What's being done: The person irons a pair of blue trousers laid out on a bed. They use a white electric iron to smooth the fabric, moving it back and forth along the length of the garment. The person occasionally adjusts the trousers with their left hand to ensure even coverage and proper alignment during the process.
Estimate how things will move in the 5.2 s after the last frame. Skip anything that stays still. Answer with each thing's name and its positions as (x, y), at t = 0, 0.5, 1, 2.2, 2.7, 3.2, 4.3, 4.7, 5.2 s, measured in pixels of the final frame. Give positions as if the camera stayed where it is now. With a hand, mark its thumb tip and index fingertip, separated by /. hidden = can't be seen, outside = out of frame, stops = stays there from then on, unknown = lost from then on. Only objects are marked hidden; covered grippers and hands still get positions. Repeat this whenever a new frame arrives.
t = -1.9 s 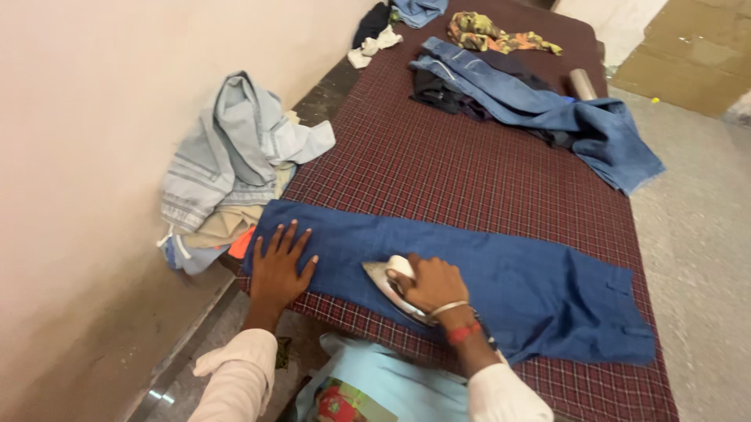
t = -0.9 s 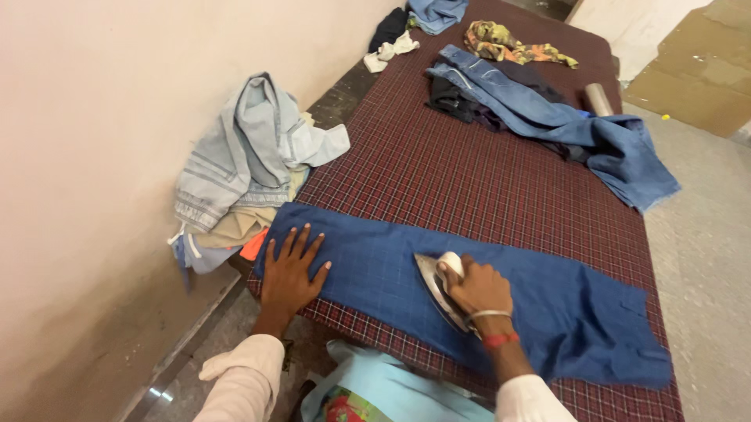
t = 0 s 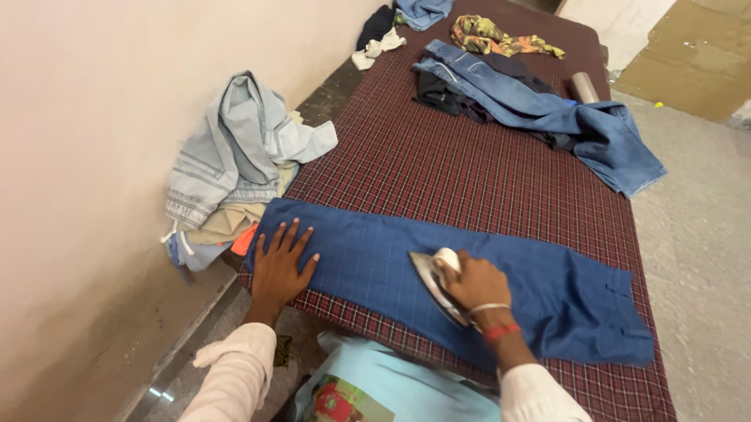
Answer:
white electric iron: (444, 285) (405, 283) (366, 262) (394, 237) (417, 291) (359, 279) (441, 278) (379, 237) (390, 273)
right hand: (439, 261)/(459, 263) (396, 262)/(417, 260) (357, 244)/(378, 242) (386, 214)/(406, 218) (407, 277)/(427, 274) (348, 264)/(370, 260) (434, 254)/(456, 259) (370, 214)/(392, 217) (381, 252)/(403, 250)

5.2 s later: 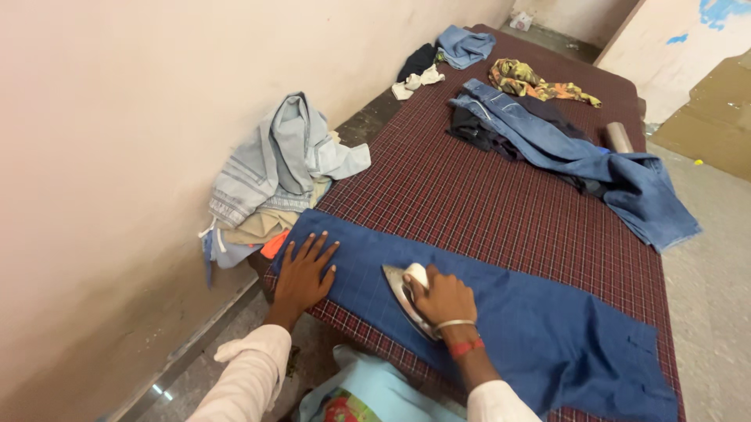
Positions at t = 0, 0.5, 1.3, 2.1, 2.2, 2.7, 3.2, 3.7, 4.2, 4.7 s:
white electric iron: (413, 298) (391, 307) (362, 273) (347, 241) (335, 232) (344, 256) (350, 298) (319, 286) (435, 320) (420, 291)
left hand: (333, 268)/(335, 243) (307, 260)/(304, 238) (308, 260)/(305, 237) (309, 258)/(306, 235) (309, 258)/(305, 234) (301, 256)/(301, 231) (303, 247)/(312, 236) (300, 247)/(309, 235) (316, 263)/(305, 235) (315, 265)/(307, 236)
right hand: (407, 276)/(428, 278) (383, 286)/(406, 287) (355, 252)/(376, 251) (338, 220)/(359, 223) (324, 211)/(347, 214) (332, 237)/(355, 237) (339, 282)/(363, 279) (305, 272)/(328, 266) (429, 298)/(452, 301) (413, 268)/(436, 273)

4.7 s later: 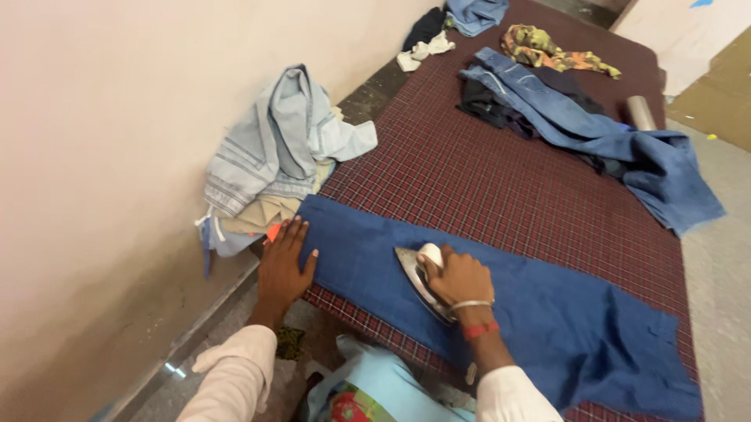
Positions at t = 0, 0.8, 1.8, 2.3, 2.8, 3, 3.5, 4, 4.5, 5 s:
white electric iron: (427, 280) (431, 281) (444, 255) (465, 291) (542, 352) (555, 345) (570, 320) (556, 355) (563, 401) outside
left hand: (315, 252)/(305, 221) (311, 251)/(303, 220) (310, 251)/(303, 220) (309, 250)/(303, 219) (432, 300)/(427, 266) (434, 310)/(432, 275) (432, 310)/(433, 275) (429, 306)/(429, 273) (429, 306)/(429, 272) (424, 313)/(427, 276)
right hand: (420, 256)/(444, 260) (424, 258)/(446, 259) (440, 232)/(460, 238) (460, 268)/(481, 271) (543, 327)/(563, 334) (559, 320)/(580, 329) (574, 296)/(595, 307) (555, 325)/(570, 337) (562, 361)/(575, 379) (561, 389)/(576, 404)

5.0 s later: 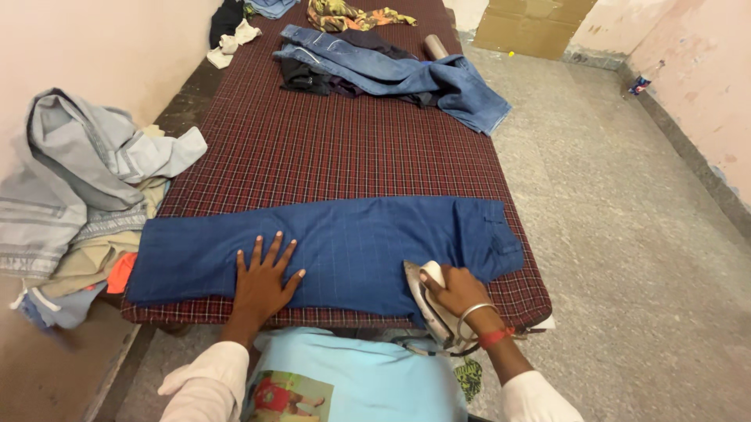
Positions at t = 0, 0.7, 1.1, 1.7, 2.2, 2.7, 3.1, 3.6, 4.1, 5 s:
white electric iron: (437, 302) (428, 262) (426, 226) (412, 291) (401, 264) (395, 237) (422, 285) (478, 264) (467, 232) (495, 301)
left hand: (302, 273)/(292, 240) (248, 263)/(229, 232) (250, 262)/(231, 231) (249, 261)/(230, 229) (251, 262)/(232, 231) (252, 261)/(233, 230) (273, 255)/(253, 228) (357, 288)/(351, 256) (358, 290)/(351, 257) (427, 318)/(426, 282)
right hand: (421, 275)/(440, 281) (424, 229)/(441, 237) (423, 195)/(438, 208) (406, 254)/(421, 270) (397, 227)/(414, 240) (390, 204)/(406, 216) (419, 255)/(438, 262) (485, 233)/(496, 244) (469, 197)/(482, 211) (498, 271)/(515, 290)

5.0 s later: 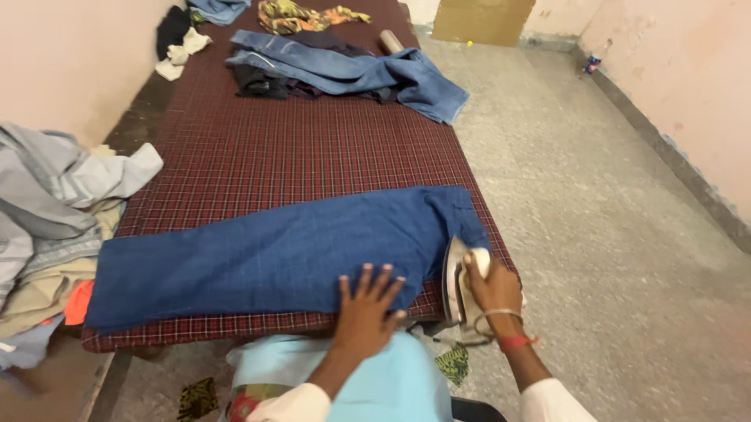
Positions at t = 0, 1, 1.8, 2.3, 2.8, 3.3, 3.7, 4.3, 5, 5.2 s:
white electric iron: (467, 288) (458, 217) (447, 237) (441, 201) (435, 239) (397, 244) (393, 227) (370, 227) (259, 249) (307, 263)
left hand: (402, 312)/(398, 277) (408, 348)/(409, 306) (364, 309)/(357, 274) (366, 307)/(357, 271) (368, 309)/(358, 274) (298, 271)/(286, 243) (302, 269)/(287, 240) (179, 286)/(155, 259) stops
right hand: (467, 260)/(486, 276) (459, 185)/(472, 196) (447, 204)/(461, 216) (443, 168)/(457, 181) (426, 210)/(438, 212) (388, 211)/(403, 215) (386, 194)/(401, 199) (351, 200)/(366, 198) (231, 224)/(255, 223) (283, 237)/(300, 247)

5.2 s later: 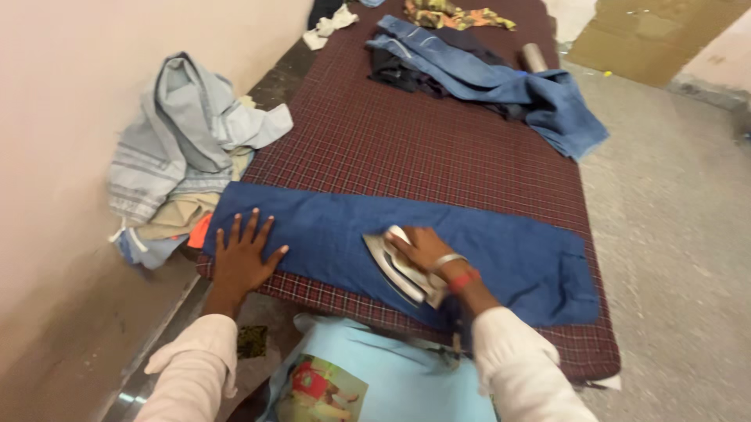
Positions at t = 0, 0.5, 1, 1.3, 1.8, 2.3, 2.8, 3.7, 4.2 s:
white electric iron: (401, 266) (506, 348) (477, 288) (474, 246) (501, 287) (522, 303) (525, 258) (448, 260) (480, 281)
left hand: (285, 250)/(270, 217) (295, 245)/(285, 214) (311, 253)/(301, 222) (313, 251)/(302, 221) stops
right hand: (388, 234)/(398, 247) (501, 314)/(505, 321) (481, 244)/(494, 263) (478, 205)/(490, 227) (502, 244)/(515, 260) (526, 261)/(538, 280) (531, 218)/(545, 240) (438, 224)/(451, 240) (475, 246)/(488, 256)

